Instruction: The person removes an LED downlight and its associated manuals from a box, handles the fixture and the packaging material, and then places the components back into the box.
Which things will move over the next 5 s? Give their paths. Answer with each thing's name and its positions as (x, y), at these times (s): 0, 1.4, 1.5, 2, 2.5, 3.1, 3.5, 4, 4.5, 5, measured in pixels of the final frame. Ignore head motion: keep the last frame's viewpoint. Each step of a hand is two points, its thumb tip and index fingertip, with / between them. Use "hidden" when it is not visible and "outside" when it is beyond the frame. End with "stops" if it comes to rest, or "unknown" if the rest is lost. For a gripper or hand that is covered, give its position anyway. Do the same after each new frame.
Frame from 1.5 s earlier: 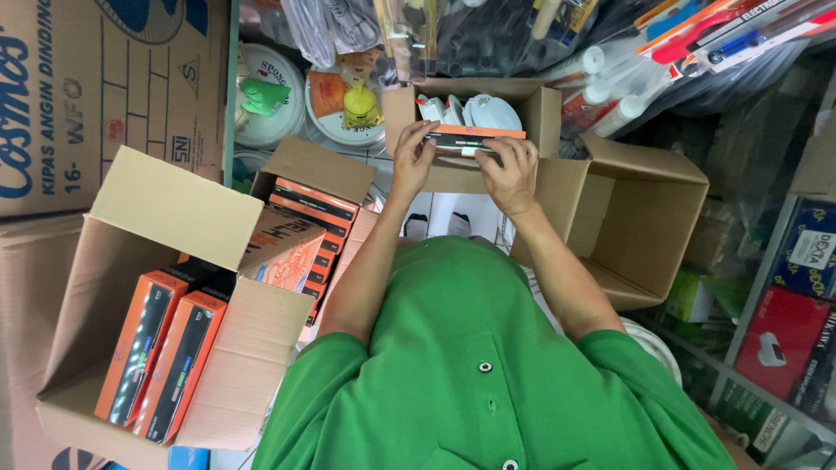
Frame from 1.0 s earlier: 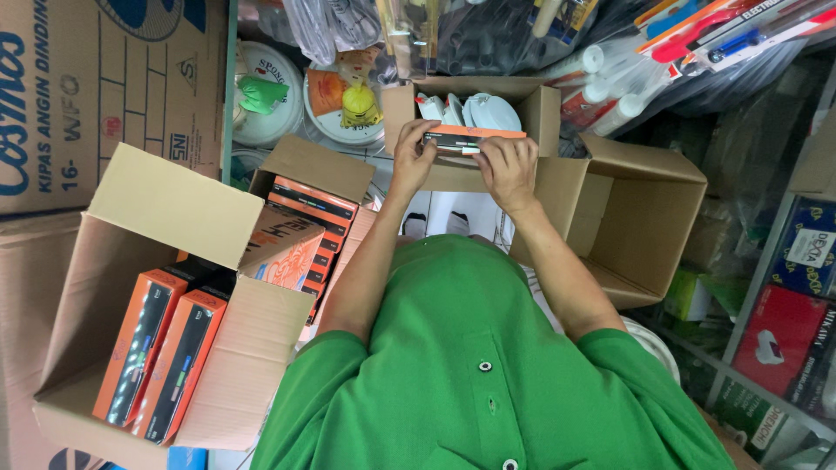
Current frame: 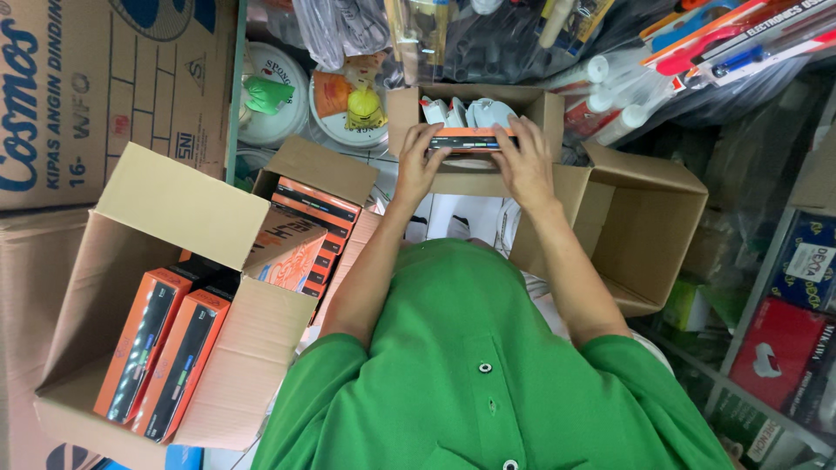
orange and black LED downlight box: (470, 142) (512, 171) (507, 173) (480, 112) outside outside outside (67, 93) (62, 91) (100, 139)
left hand: (447, 151)/(440, 125) (439, 241)/(440, 233) (433, 263)/(434, 256) outside unknown
right hand: (494, 156)/(496, 125) (576, 201)/(566, 132) (572, 204)/(554, 130) (564, 346)/(510, 221) unknown

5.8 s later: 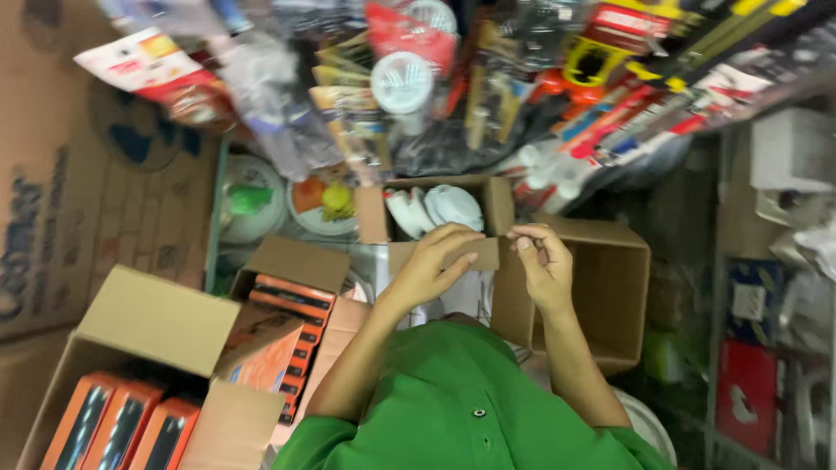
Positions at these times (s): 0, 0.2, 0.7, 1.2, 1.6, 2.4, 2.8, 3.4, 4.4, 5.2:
left hand: (475, 258)/(481, 236) (492, 221)/(501, 203) (513, 201)/(528, 193) (528, 231)/(547, 233) (554, 319)/(572, 323) outside outside outside outside outside/(725, 468)
right hand: (520, 241)/(516, 230) (533, 228)/(530, 219) (528, 227)/(530, 216) (533, 282)/(540, 273) (580, 357)/(591, 349) outside outside outside outside outside

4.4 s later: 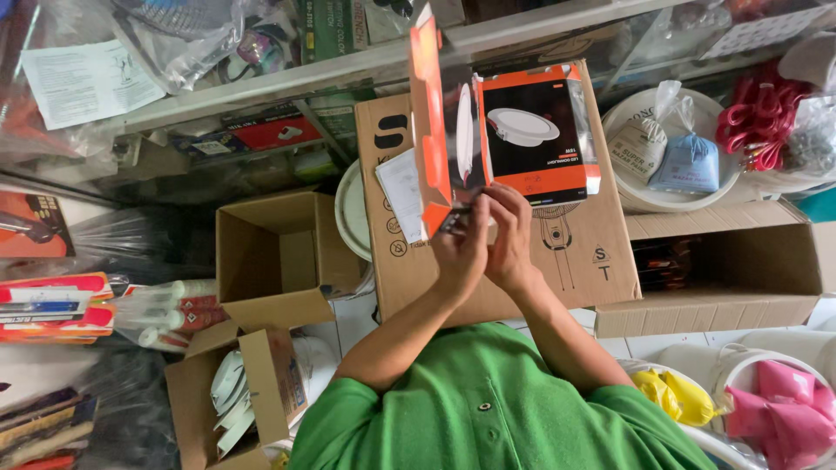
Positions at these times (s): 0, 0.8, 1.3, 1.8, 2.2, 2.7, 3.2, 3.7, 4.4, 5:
orange and black foldable empty downlight box: (441, 131) (466, 179) (454, 162) (472, 167) (469, 169) (461, 158) (457, 158) (456, 163) stops
left hand: (474, 203)/(485, 198) (428, 204)/(395, 161) (412, 189)/(407, 166) (410, 205)/(422, 180) (408, 205)/(417, 196) (400, 183)/(408, 162) (400, 183)/(413, 149) (404, 191)/(414, 190) (416, 190)/(422, 182) (425, 193)/(431, 177)
right hand: (465, 226)/(489, 194) (506, 193)/(529, 162) (516, 193)/(545, 155) (555, 182)/(556, 164) (544, 169)/(545, 159) (539, 162)/(537, 150) (523, 174)/(518, 169) (524, 173)/(522, 169) (521, 171)/(527, 147) (450, 193)/(454, 181)

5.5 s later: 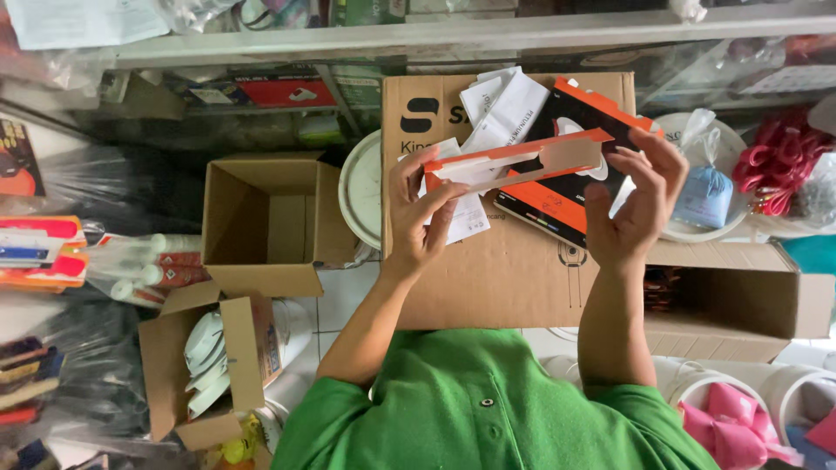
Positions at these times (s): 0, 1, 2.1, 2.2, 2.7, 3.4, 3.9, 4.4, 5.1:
orange and black foldable empty downlight box: (519, 162) (517, 180) (513, 160) (512, 159) (512, 157) (513, 154) (495, 160) (483, 155) (477, 158)
left hand: (459, 192)/(464, 185) (458, 200)/(461, 196) (452, 180)/(443, 167) (452, 175)/(444, 163) (445, 162)/(429, 130) (442, 158)/(439, 139) (420, 183)/(417, 141) (419, 173)/(422, 134) (420, 185)/(424, 145)
right hand: (594, 182)/(619, 154) (584, 203)/(573, 202) (568, 167)/(582, 162) (571, 163)/(584, 166) (581, 150)/(597, 124) (580, 149)/(587, 125) (572, 161)/(580, 116) (508, 170)/(535, 140) (496, 173)/(526, 146)

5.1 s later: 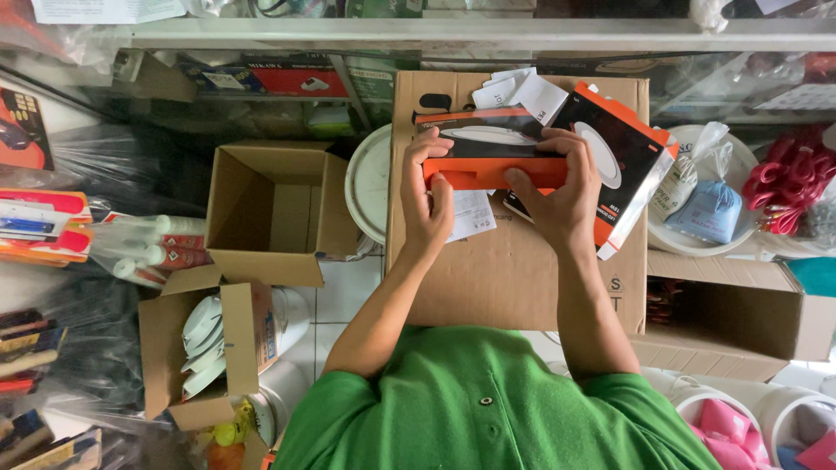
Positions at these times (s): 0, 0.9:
right hand: (511, 173)/(544, 148) (559, 162)/(576, 126)

